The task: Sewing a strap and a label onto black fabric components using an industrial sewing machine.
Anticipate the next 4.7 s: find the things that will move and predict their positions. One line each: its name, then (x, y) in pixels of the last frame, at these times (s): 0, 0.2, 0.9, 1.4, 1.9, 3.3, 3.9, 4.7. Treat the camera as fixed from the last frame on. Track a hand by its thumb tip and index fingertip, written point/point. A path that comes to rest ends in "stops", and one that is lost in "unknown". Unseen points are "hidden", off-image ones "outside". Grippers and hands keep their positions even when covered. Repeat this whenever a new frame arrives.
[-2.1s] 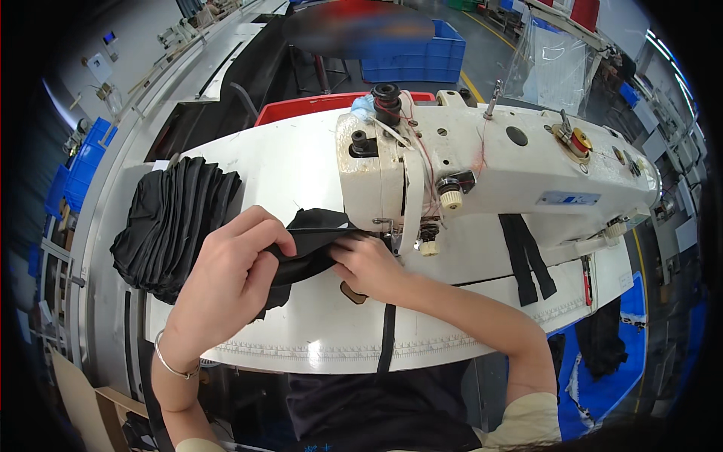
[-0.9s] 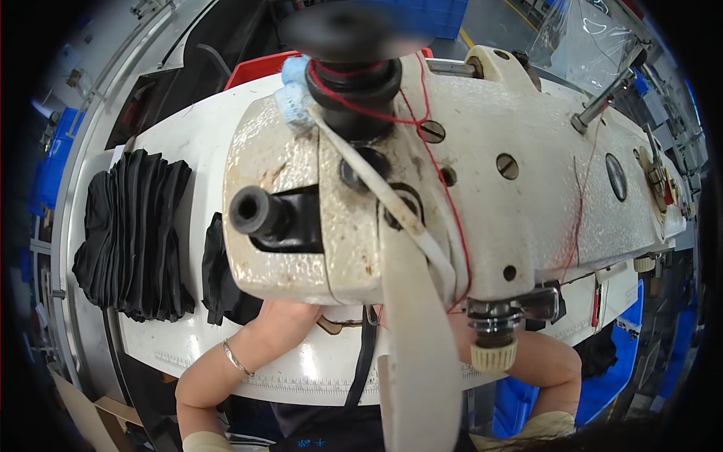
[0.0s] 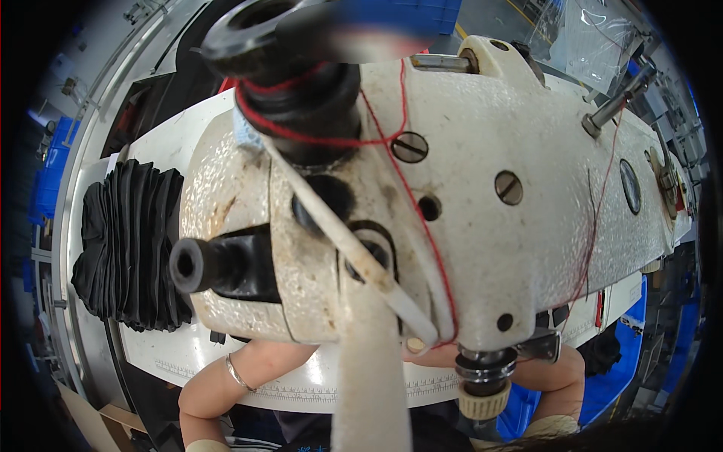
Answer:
black fabric pouch: (218, 337) (217, 338) (235, 323) (210, 305) (229, 307) (241, 265) (249, 303) (250, 345)
black zipper strap: hidden hidden (363, 366) (357, 367) (354, 362) (359, 348) (355, 365) (362, 370)
left hand: (329, 312)/(343, 298) (333, 312)/(345, 298) (341, 320)/(354, 308) (331, 327)/(346, 309) (339, 310)/(359, 294) (333, 305)/(335, 290) (339, 317)/(359, 295) (340, 332)/(357, 313)
right hand: (368, 326)/(369, 310) (370, 329)/(370, 314) (383, 343)/(371, 324) (384, 330)/(384, 320) (376, 356)/(361, 327) (415, 304)/(403, 294) (388, 325)/(372, 308) (397, 351)/(392, 335)

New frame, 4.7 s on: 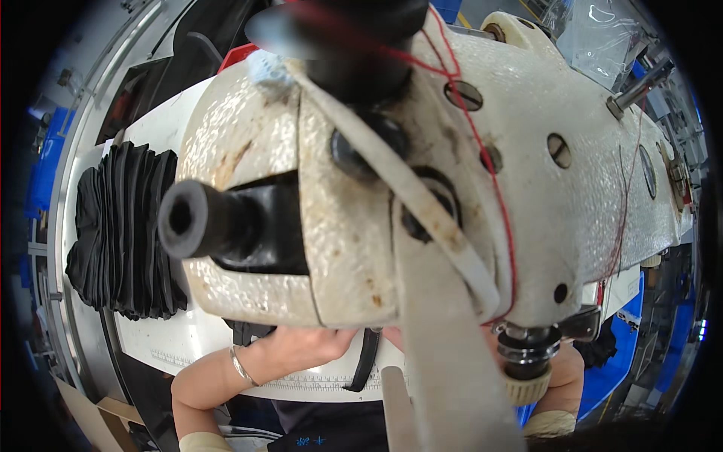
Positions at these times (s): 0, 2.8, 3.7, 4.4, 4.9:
black fabric pouch: (249, 332) (281, 316) hidden hidden hidden
left hand: (342, 318)/(359, 298) (347, 342)/(363, 321) (330, 304)/(352, 291) (334, 316)/(353, 300) (342, 303)/(357, 282)
right hand: (399, 338)/(395, 321) (400, 350)/(386, 333) (401, 302)/(394, 279) (414, 288)/(408, 272) (420, 280)/(414, 267)

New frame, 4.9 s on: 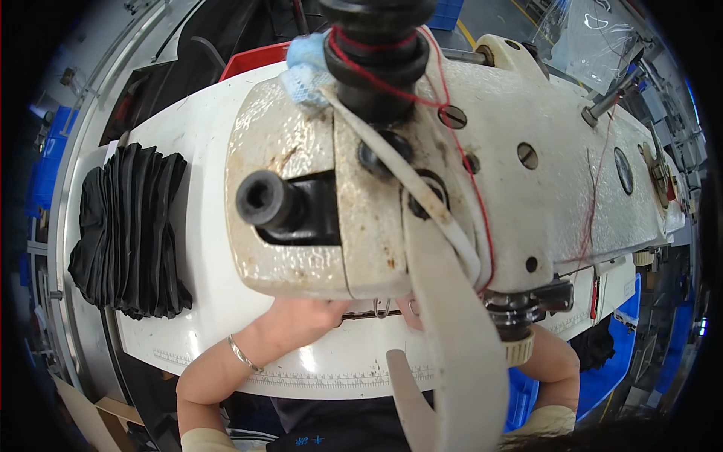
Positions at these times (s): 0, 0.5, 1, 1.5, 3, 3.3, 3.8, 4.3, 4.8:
black fabric pouch: hidden (263, 210) (274, 293) (566, 382) hidden hidden hidden hidden hidden
black zipper strap: hidden hidden (286, 258) (605, 308) hidden hidden hidden hidden hidden
stack of black fabric pieces: (131, 232) (131, 232) (131, 232) (131, 232) (131, 241) (114, 234) (116, 239) (115, 242) (133, 239)
left hand: (343, 302)/(358, 282) (340, 273)/(347, 262) (339, 395)/(333, 387) (366, 427)/(369, 394) (117, 292)/(94, 259) (100, 302)/(85, 276) (125, 323)/(81, 273) (105, 301)/(69, 284) (117, 258)/(111, 257)
right hand: (418, 282)/(412, 269) (409, 291)/(416, 291) (386, 279)/(362, 299) (573, 405)/(587, 369) (205, 328)/(171, 300) (192, 308)/(168, 286) (172, 313)/(149, 290) (114, 289)/(112, 267) unknown

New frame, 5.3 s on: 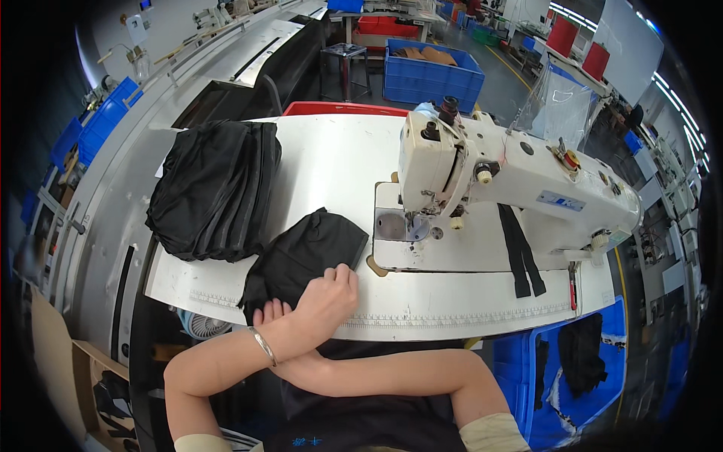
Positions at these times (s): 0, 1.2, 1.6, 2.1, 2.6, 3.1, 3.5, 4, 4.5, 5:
black fabric pouch with white label: (303, 258) (364, 265) (368, 280) (348, 257) (367, 237) stops
black zipper strap: (526, 253) (526, 253) (526, 253) (526, 253) (526, 253) (530, 267) (579, 279) (465, 355) (407, 334) (404, 347)
left hand: (342, 295)/(336, 283) (375, 221)/(380, 208) (364, 222)/(370, 209) (360, 240)/(367, 226) (401, 286)/(419, 265) (493, 242)/(500, 225) (504, 226)/(499, 214) (435, 377)/(435, 369) (390, 345)/(394, 328) (232, 313)/(229, 306)
right hand: (285, 370)/(272, 348) (402, 301)/(383, 284) (389, 292)/(389, 296) (410, 294)/(407, 282) (501, 229)/(504, 222) (504, 221)/(504, 220) (580, 280)/(582, 257) (476, 366)/(463, 340) (406, 345)/(405, 325) (554, 333)/(546, 335)

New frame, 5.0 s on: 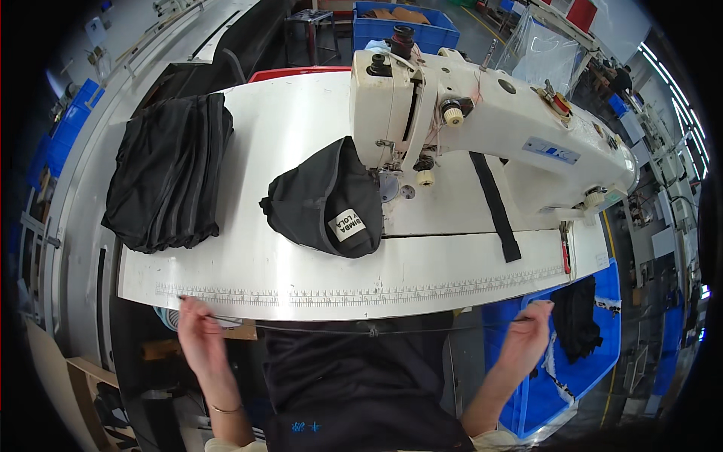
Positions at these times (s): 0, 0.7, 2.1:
black fabric pouch with white label: (325, 201) (325, 201) (261, 181)
black zipper strap: (371, 330) (387, 326) (384, 273)
left hand: (196, 303)/(194, 295) (382, 329)/(393, 322) (353, 246)/(367, 226)
right hand: (548, 302)/(539, 304) (391, 345)/(381, 337) (392, 264)/(390, 249)

